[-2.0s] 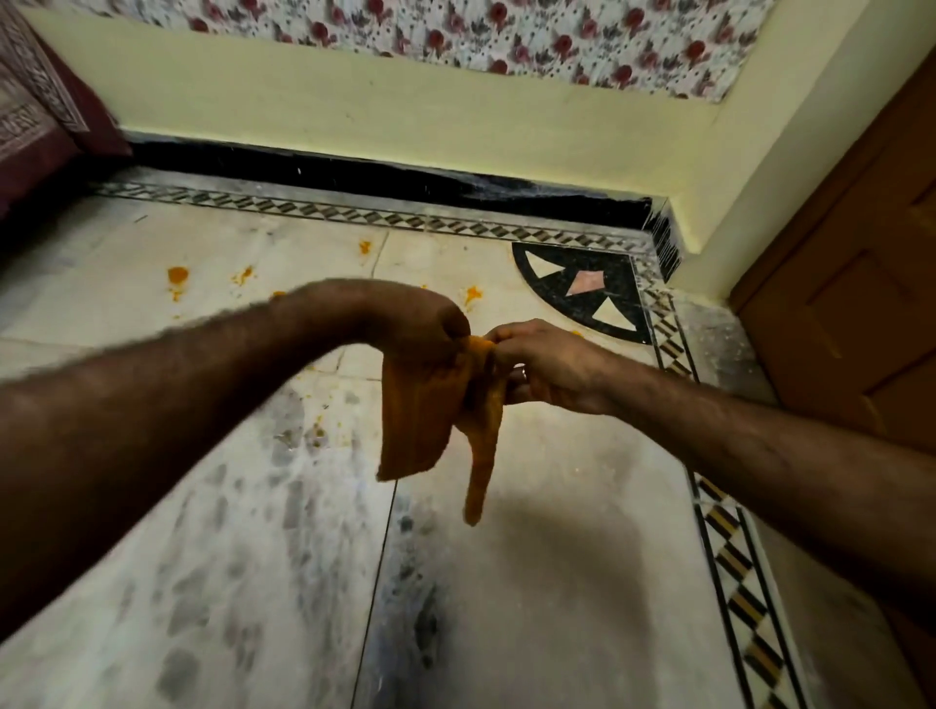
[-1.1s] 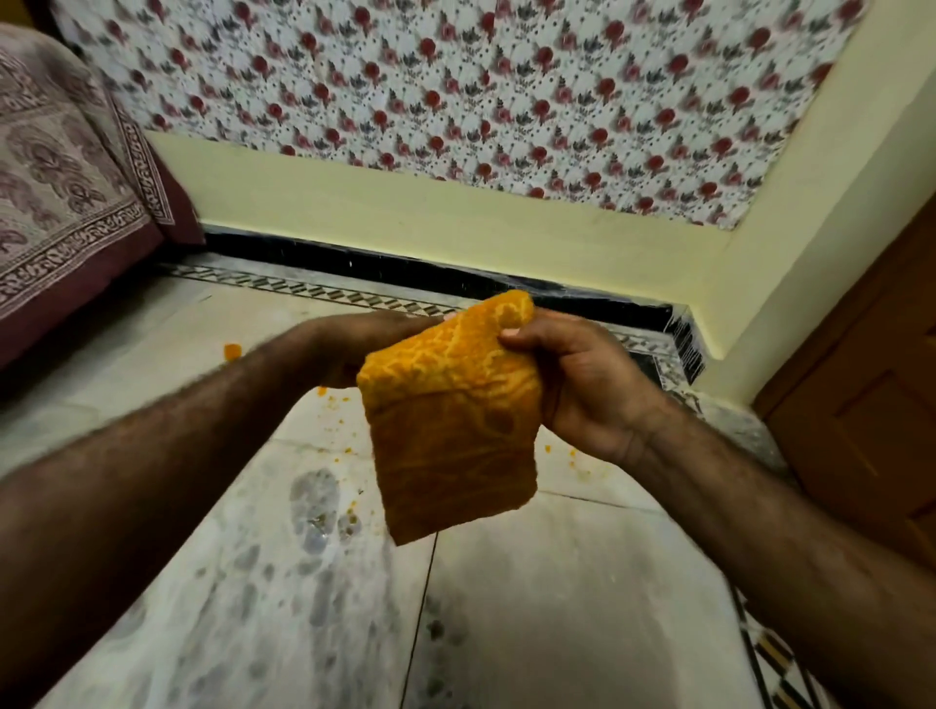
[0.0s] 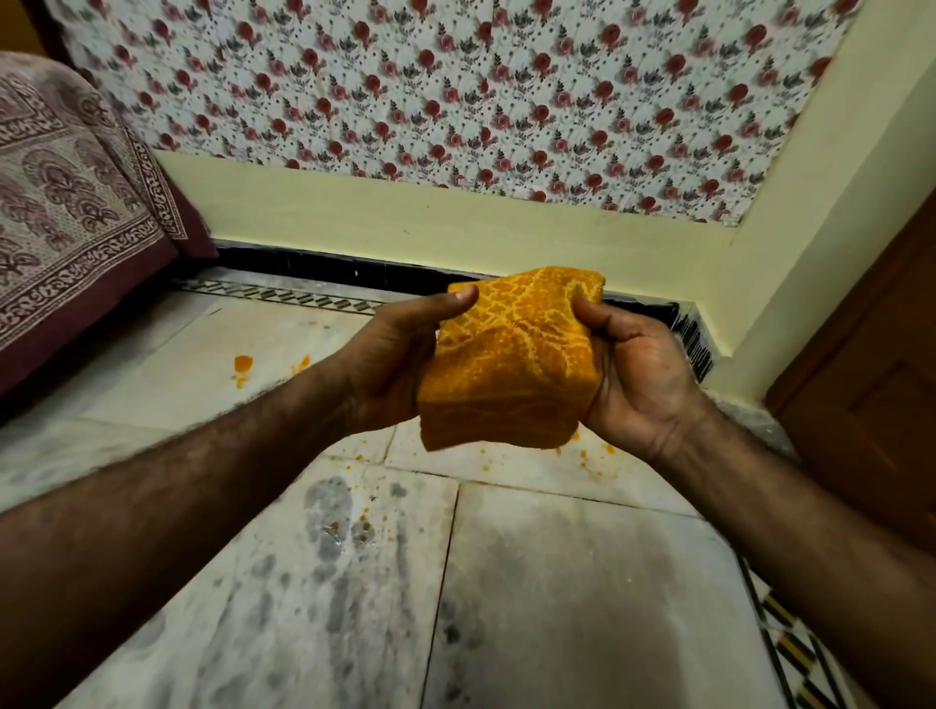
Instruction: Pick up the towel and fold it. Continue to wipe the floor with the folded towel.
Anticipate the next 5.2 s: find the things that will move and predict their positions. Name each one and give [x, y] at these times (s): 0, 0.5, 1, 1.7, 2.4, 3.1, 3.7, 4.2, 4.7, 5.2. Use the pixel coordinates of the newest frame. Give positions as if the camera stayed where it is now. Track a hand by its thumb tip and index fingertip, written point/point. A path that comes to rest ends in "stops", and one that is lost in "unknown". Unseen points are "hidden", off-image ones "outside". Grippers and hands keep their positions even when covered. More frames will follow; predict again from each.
orange patterned towel: [510, 358] [502, 399] [491, 407] [452, 488] [414, 606] [377, 589] [432, 536] [348, 484] [371, 569] [390, 517]
left hand: [477, 304]/[508, 310] [492, 377]/[496, 318] [483, 379]/[482, 326] [434, 458]/[415, 438] [350, 557]/[345, 553] [326, 585]/[315, 551] [316, 572]/[304, 539] [307, 570]/[294, 538] [309, 572]/[296, 542] [234, 581]/[215, 555]
right hand: [571, 307]/[526, 310] [540, 378]/[529, 358] [537, 398]/[538, 344] [491, 457]/[494, 425] [422, 561]/[427, 540] [350, 610]/[348, 557] [411, 551]/[420, 509] [331, 499]/[327, 462] [344, 589]/[349, 543] [369, 531]/[377, 492]

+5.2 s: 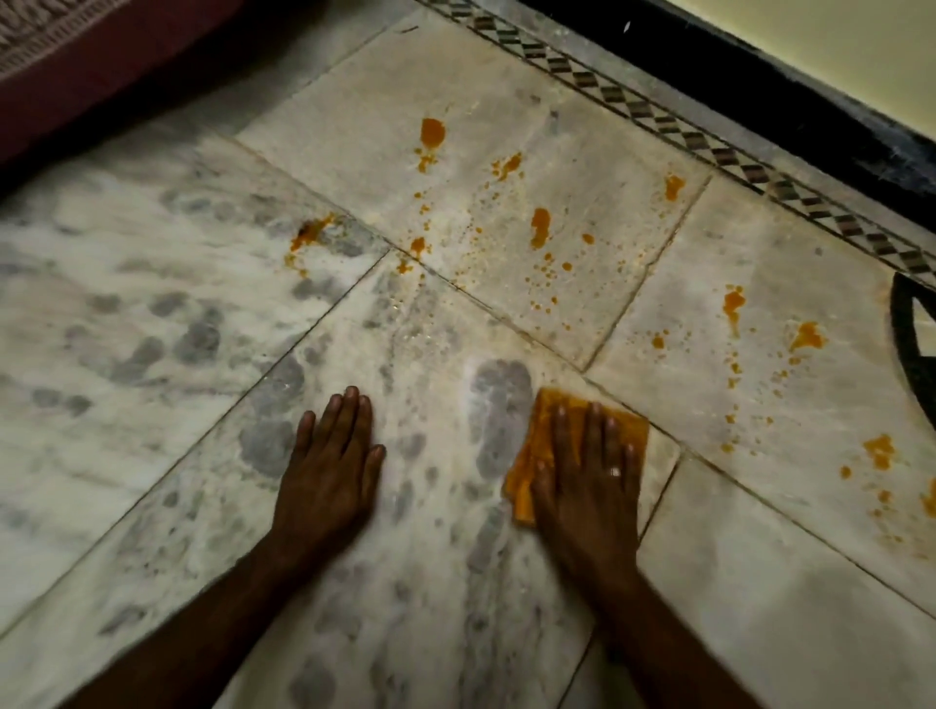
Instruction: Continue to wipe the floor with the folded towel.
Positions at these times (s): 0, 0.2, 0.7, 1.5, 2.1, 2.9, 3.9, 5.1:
orange patterned towel: [579, 462] [460, 558] [511, 387] [474, 332] [411, 307] [448, 282] [325, 318] [359, 211]
left hand: [376, 447]/[360, 399] [350, 442]/[332, 396] [338, 441]/[320, 392] [334, 335]/[311, 304] [319, 331]/[292, 292] [304, 321]/[276, 290] [256, 317]/[229, 292] [263, 311]/[237, 291]
right hand: [547, 466]/[570, 415] [425, 574]/[433, 503] [479, 394]/[498, 345] [448, 343]/[457, 292] [382, 320]/[383, 271] [418, 286]/[431, 242] [294, 345]/[273, 297] [333, 218]/[338, 176]

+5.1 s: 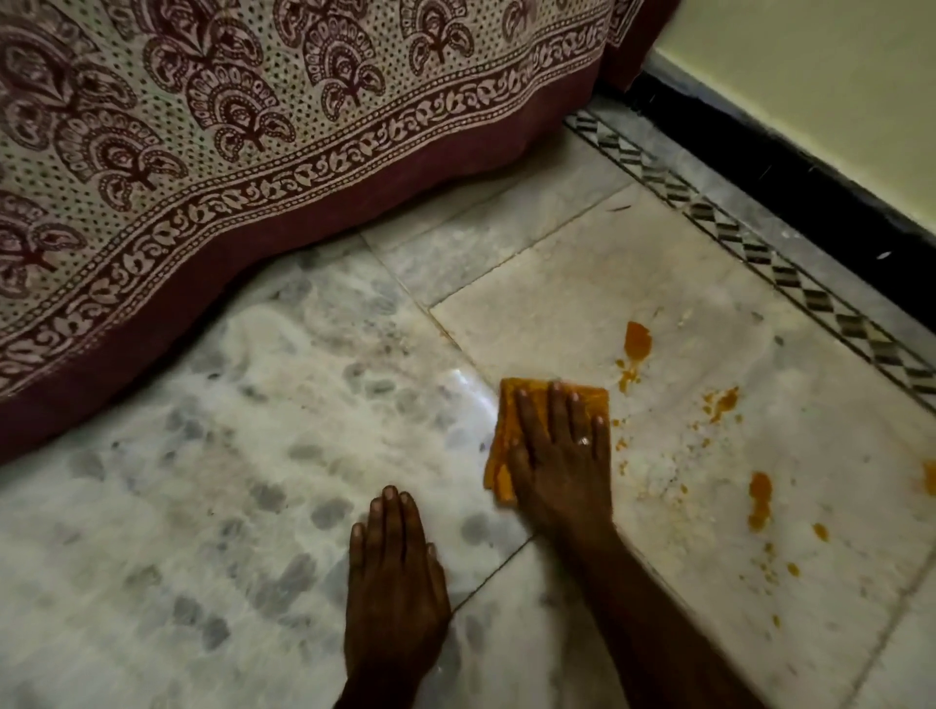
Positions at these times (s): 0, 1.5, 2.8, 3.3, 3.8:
orange patterned towel: [550, 441] [695, 543] [626, 425] [590, 374] [665, 389]
left hand: [424, 549]/[397, 504] [539, 472]/[521, 422] stops
right hand: [519, 443]/[532, 393] [657, 538]/[682, 491] [597, 418]/[614, 375] [558, 374]/[559, 333] [635, 378]/[654, 343]

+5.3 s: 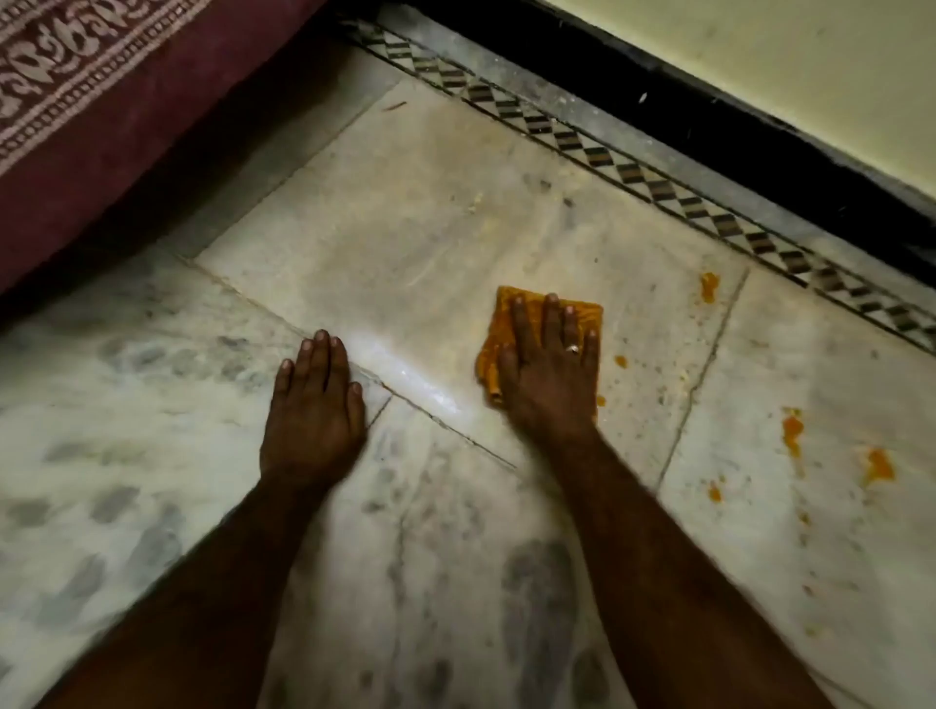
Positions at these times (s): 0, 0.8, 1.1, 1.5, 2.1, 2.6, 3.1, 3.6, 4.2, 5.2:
orange patterned towel: [541, 348] [639, 501] [618, 491] [702, 639] [810, 625] [838, 589] [796, 633] outside outside outside
left hand: [351, 387]/[329, 345] [507, 470]/[486, 421] [533, 483]/[523, 432] [565, 501]/[540, 444] [669, 533]/[643, 470] [695, 551]/[687, 488] [717, 560]/[710, 497] [800, 613]/[783, 546] [843, 625]/[837, 562] [837, 627]/[820, 560]
right hand: [512, 349]/[527, 305] [605, 504]/[627, 451] [588, 493]/[595, 433] [661, 633]/[688, 572] [778, 614]/[804, 563] [812, 578]/[827, 526] [758, 617]/[784, 560] outside/[925, 683] outside outside

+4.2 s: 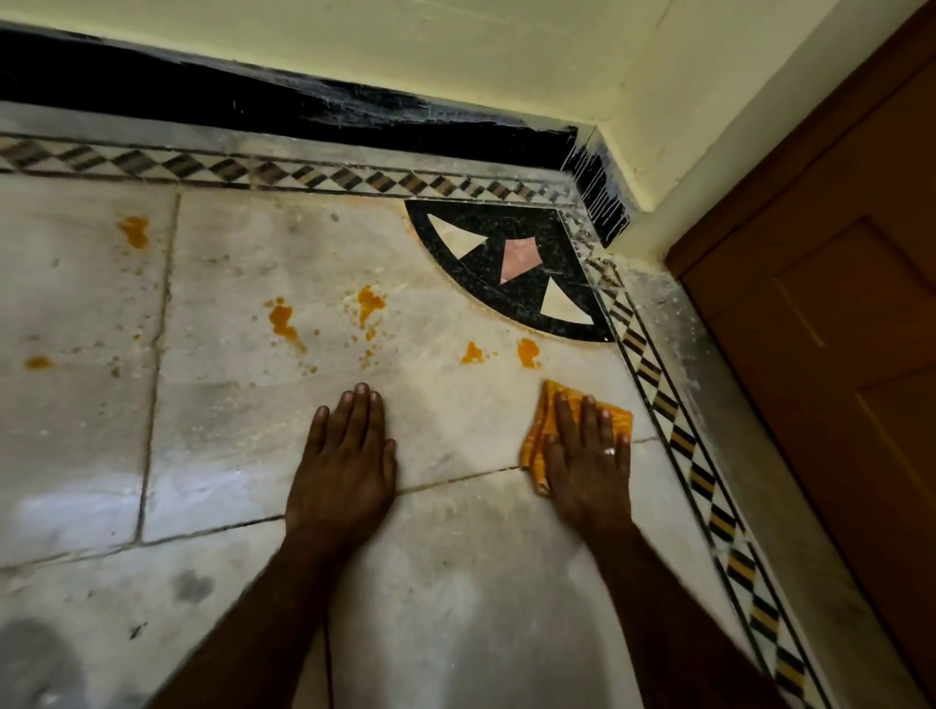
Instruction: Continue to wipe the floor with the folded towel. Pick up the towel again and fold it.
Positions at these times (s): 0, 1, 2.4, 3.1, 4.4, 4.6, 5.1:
orange patterned towel: [578, 439] [611, 408] [548, 446] [652, 308] [527, 248] [515, 248] [516, 214]
left hand: [384, 443]/[367, 398] [384, 447]/[361, 405] [466, 453]/[436, 402] [629, 362]/[598, 286] [367, 178]/[353, 161] [340, 171]/[340, 185] [276, 63]/[298, 29]
right hand: [553, 438]/[567, 396] [581, 404]/[587, 364] [550, 431]/[547, 441] [761, 136]/[675, 168] [693, 241]/[650, 181] [702, 223]/[664, 187] [691, 236]/[670, 175]

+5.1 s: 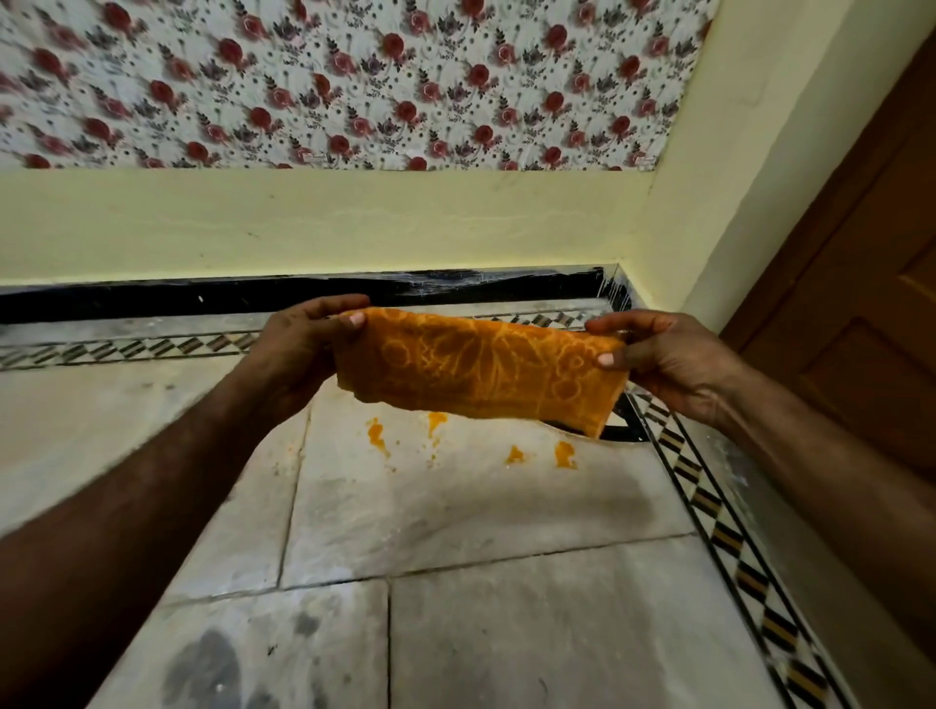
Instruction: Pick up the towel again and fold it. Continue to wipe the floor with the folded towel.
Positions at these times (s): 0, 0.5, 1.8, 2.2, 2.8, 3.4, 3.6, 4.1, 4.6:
orange patterned towel: [483, 368] [474, 359] [534, 399] [492, 391] [488, 415] [522, 477] [533, 481] [538, 511] [520, 481]
left hand: [358, 319]/[370, 300] [363, 324]/[358, 294] [432, 482]/[484, 459] [443, 463]/[460, 363] [470, 432]/[466, 354] [502, 509]/[482, 427] [512, 513]/[495, 436] [482, 494]/[476, 469] [472, 493]/[463, 462]
right hand: [600, 369]/[585, 333] [597, 336]/[598, 308] [595, 318]/[600, 306] [559, 380]/[560, 357] [538, 382]/[534, 370] [543, 467]/[541, 441] [552, 470]/[551, 449] [509, 494]/[522, 470] [490, 475]/[495, 442]

